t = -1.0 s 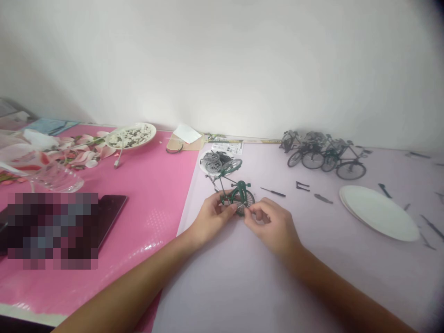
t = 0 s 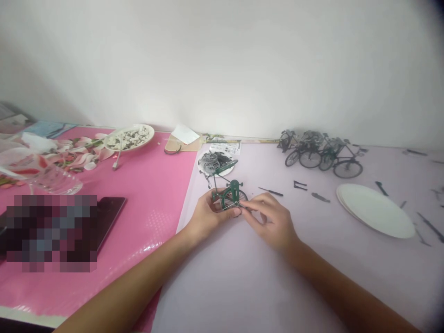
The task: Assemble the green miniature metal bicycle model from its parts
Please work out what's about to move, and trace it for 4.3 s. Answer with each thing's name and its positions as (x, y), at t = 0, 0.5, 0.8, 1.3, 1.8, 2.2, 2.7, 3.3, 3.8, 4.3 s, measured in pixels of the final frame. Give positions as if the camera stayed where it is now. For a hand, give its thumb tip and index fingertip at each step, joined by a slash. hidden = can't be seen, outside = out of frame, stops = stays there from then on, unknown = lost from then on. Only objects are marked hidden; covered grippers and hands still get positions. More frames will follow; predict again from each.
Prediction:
right hand: (247, 209)/(240, 204) (248, 206)/(243, 204) (264, 197)/(259, 198) (259, 197)/(254, 198) (255, 192)/(253, 195) (248, 197)/(247, 199) (242, 203)/(240, 204) (241, 204)/(241, 206) stops

